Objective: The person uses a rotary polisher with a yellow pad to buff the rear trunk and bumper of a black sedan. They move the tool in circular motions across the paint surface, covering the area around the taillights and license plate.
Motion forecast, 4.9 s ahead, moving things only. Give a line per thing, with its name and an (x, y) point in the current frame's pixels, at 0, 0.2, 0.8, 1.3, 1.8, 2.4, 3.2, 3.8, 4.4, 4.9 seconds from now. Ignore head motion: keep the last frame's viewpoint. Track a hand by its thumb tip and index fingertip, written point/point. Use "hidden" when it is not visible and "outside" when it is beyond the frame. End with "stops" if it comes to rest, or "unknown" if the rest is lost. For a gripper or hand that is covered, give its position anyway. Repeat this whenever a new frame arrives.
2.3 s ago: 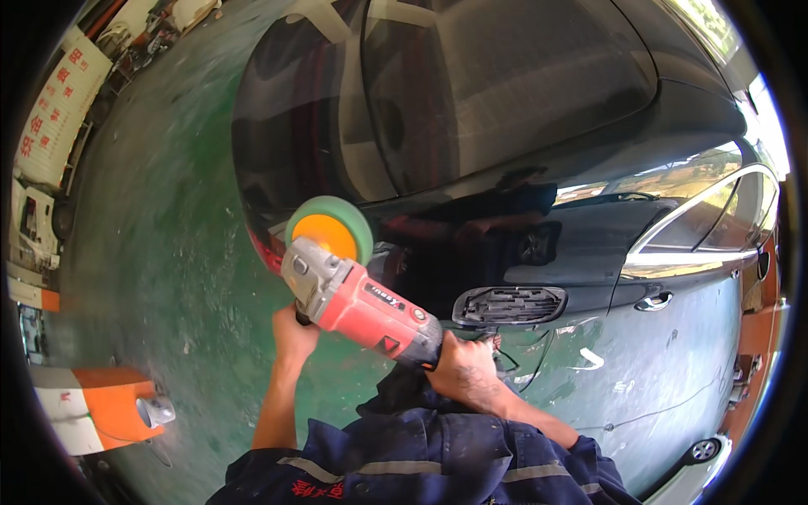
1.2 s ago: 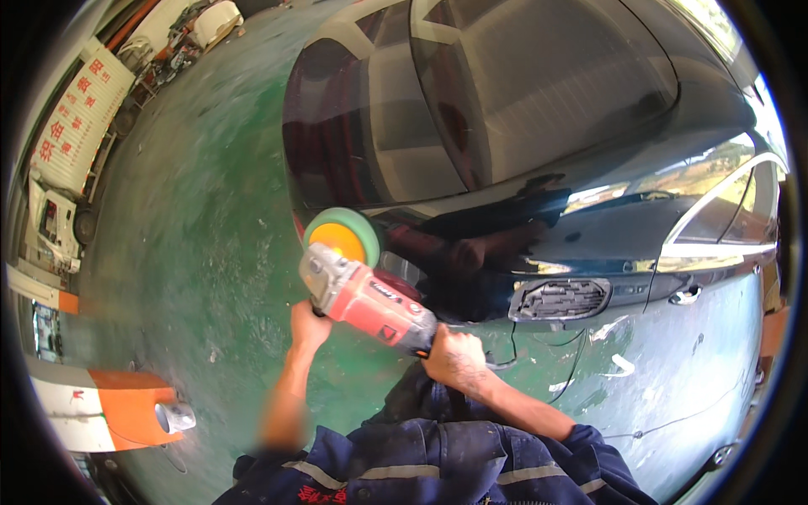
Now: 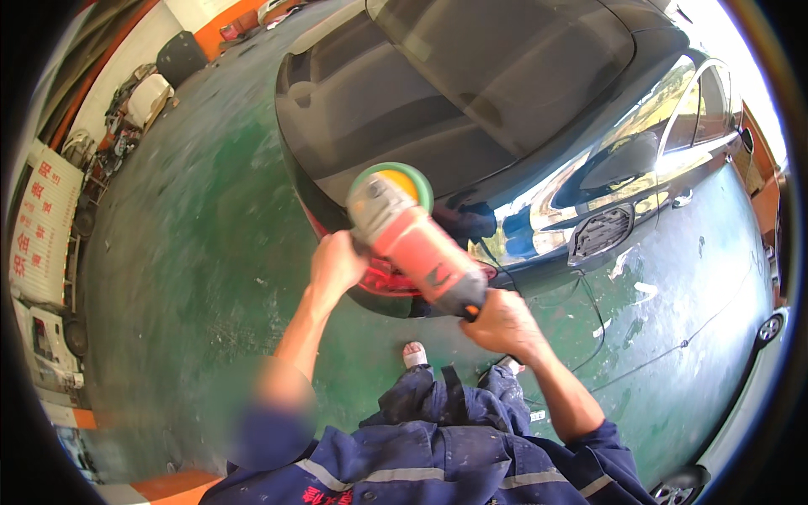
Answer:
red rotary polisher with green and yellow pad: (409, 240) (509, 213) (366, 259) (471, 229) (349, 218) (406, 207) (437, 144) (389, 226) (494, 198) (394, 252)
left hand: (363, 251)/(361, 247) (444, 218)/(438, 209) (329, 270)/(322, 268) (414, 240)/(409, 233) (313, 220)/(308, 212) (357, 200)/(355, 193) (382, 133)/(379, 128) (348, 220)/(344, 212) (432, 166)/(434, 159) (352, 249)/(349, 238)
right hand: (468, 321)/(484, 317) (542, 317)/(551, 312) (422, 335)/(440, 329) (513, 332)/(528, 330) (383, 298)/(409, 296) (433, 302)/(453, 302) (451, 228)/(473, 246) (409, 327)/(436, 326) (472, 304)/(482, 310) (413, 348)/(434, 345)

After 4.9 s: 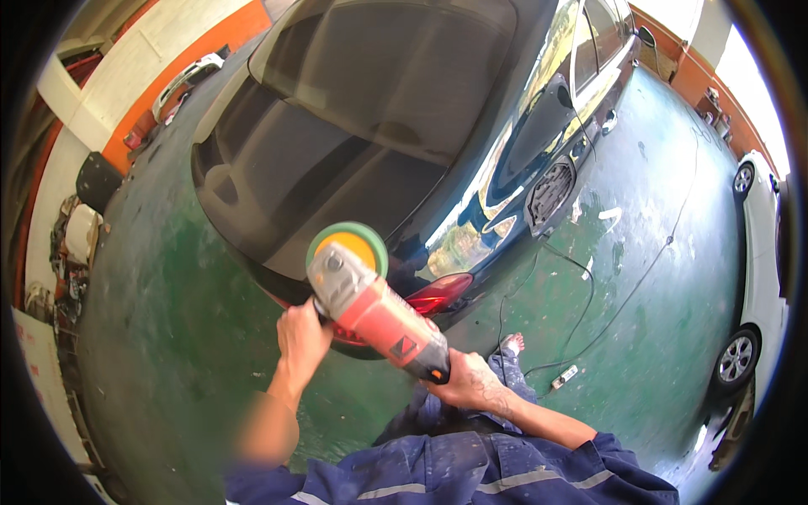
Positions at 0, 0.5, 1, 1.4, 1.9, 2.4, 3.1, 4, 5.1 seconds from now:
red rotary polisher with green and yellow pad: (367, 304) (460, 249) (445, 294) (406, 332) (497, 255) (439, 329) (505, 243) (541, 189) (517, 271)
left hand: (328, 319)/(321, 309) (411, 256)/(406, 257) (418, 312)/(409, 310) (379, 353)/(373, 350) (485, 276)/(477, 277) (432, 350)/(419, 349) (493, 262)/(480, 259) (526, 197)/(517, 199) (506, 288)/(495, 285)
right hand: (428, 381)/(445, 368) (504, 338)/(507, 329) (489, 356)/(488, 346) (471, 369)/(476, 353) (523, 318)/(524, 309) (491, 363)/(493, 351) (524, 310)/(525, 306) (546, 263)/(546, 259) (522, 338)/(526, 333)

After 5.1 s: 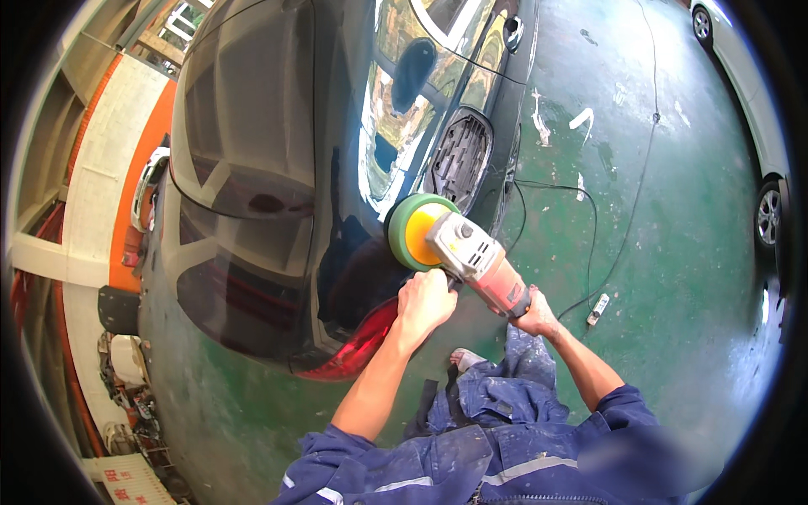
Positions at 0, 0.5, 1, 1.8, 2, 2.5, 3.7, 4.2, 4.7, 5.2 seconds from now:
red rotary polisher with green and yellow pad: (468, 255) (419, 347) (442, 251) (392, 333) (432, 244) (422, 249) (415, 289) (389, 326) (440, 145) (460, 71)
left hand: (447, 291)/(436, 290) (410, 377)/(400, 375) (418, 288)/(407, 285) (380, 371)/(374, 372) (409, 289)/(407, 281) (399, 298)/(391, 298) (394, 335)/(392, 329) (379, 364)/(372, 366) (413, 166)/(408, 162) (428, 73)/(423, 70)
right hand: (509, 315)/(514, 306) (479, 364)/(471, 350) (494, 313)/(499, 307) (465, 353)/(462, 340) (491, 300)/(494, 295) (481, 305)/(484, 299) (479, 329)/(482, 319) (465, 349)/(461, 338) (487, 224)/(491, 221) (494, 155)/(495, 152)

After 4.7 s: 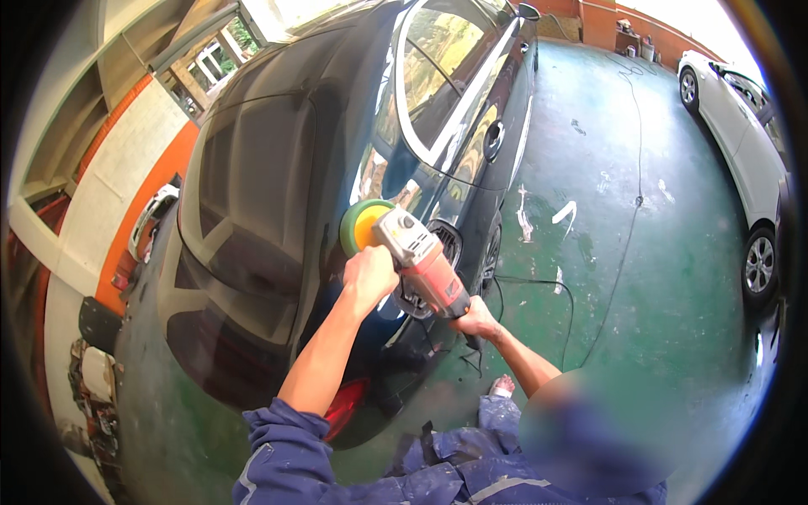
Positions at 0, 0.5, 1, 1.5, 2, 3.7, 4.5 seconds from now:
red rotary polisher with green and yellow pad: (412, 254) (435, 186) (373, 301) (401, 178) (419, 146) (411, 326) (401, 330)
left hand: (383, 274)/(381, 269) (405, 190)/(402, 186) (349, 326)/(340, 327) (370, 189)/(365, 187) (388, 148)/(385, 145) (388, 356)/(383, 359) (374, 362)/(369, 359)
right hand: (450, 323)/(455, 320) (461, 262)/(463, 259) (427, 349)/(429, 342) (450, 246)/(456, 242) (456, 220)/(460, 217) (462, 376)/(466, 370) (454, 384)/(458, 378)

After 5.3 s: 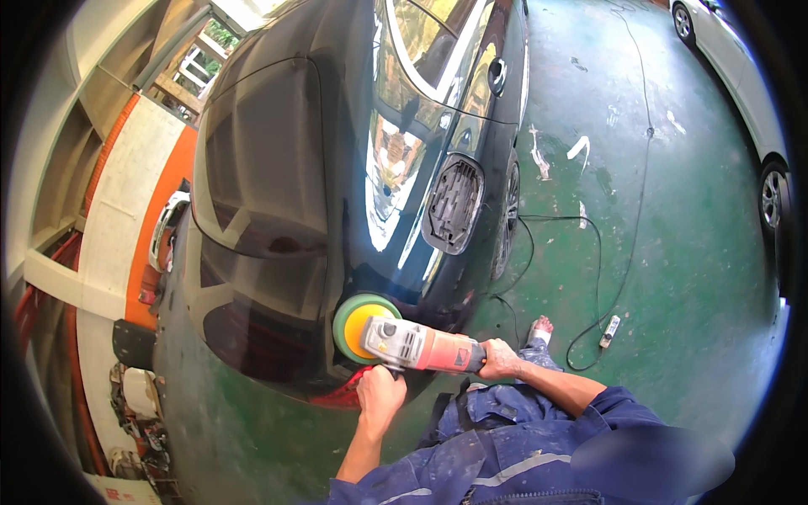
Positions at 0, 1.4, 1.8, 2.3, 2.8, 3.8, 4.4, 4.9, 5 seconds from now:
red rotary polisher with green and yellow pad: (412, 343) (414, 342) (451, 216) (440, 298) (446, 345) (447, 328) (435, 385) (481, 311) (464, 340)
left hand: (397, 374)/(388, 379) (406, 372)/(399, 377) (427, 245)/(423, 247) (422, 326)/(413, 329) (449, 379)/(450, 379) (449, 362)/(454, 358) (446, 416)/(451, 412) (497, 338)/(498, 339) (484, 365)/(483, 364)
right hand: (478, 367)/(477, 361) (491, 359)/(486, 352) (508, 278)/(514, 273) (497, 345)/(497, 338) (486, 371)/(482, 361) (503, 358)/(497, 339) (483, 391)/(481, 381) (496, 357)/(494, 346) (486, 372)/(484, 360)

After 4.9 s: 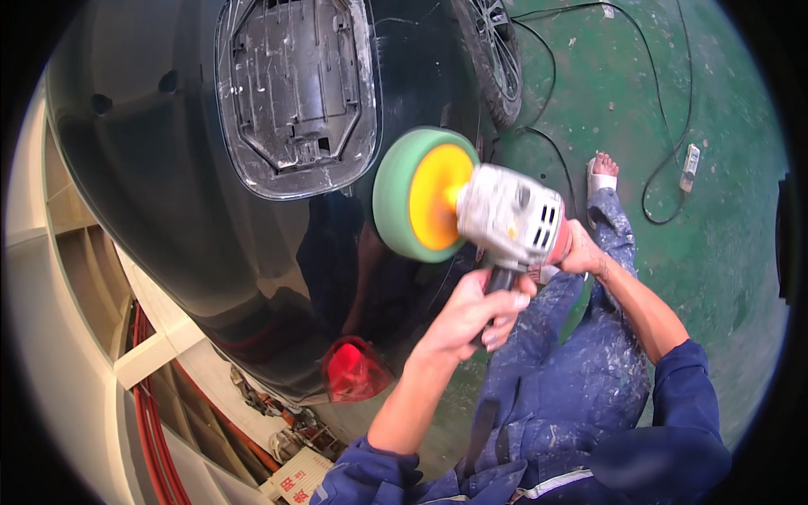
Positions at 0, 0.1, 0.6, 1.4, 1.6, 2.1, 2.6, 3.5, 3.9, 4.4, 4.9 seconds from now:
red rotary polisher with green and yellow pad: (495, 212) (482, 264) (502, 232) (513, 173) (517, 51) (479, 125) outside (494, 173) (481, 27) (472, 31) outside
left hand: (524, 300)/(528, 294) (511, 342)/(512, 332) (529, 299)/(529, 295) (545, 220)/(550, 213) (545, 54)/(555, 51) (520, 182)/(529, 171) outside (541, 237)/(544, 226) (515, 56)/(524, 48) (509, 51)/(521, 41) outside
right hand: (544, 267)/(538, 247) (534, 289)/(528, 269) (532, 282)/(525, 264) (547, 254)/(538, 236) (559, 176)/(545, 145) (566, 196)/(560, 184) (578, 101)/(557, 72) (571, 222)/(560, 211) (573, 121)/(565, 109) (564, 133)/(551, 116) (558, 12)/outside

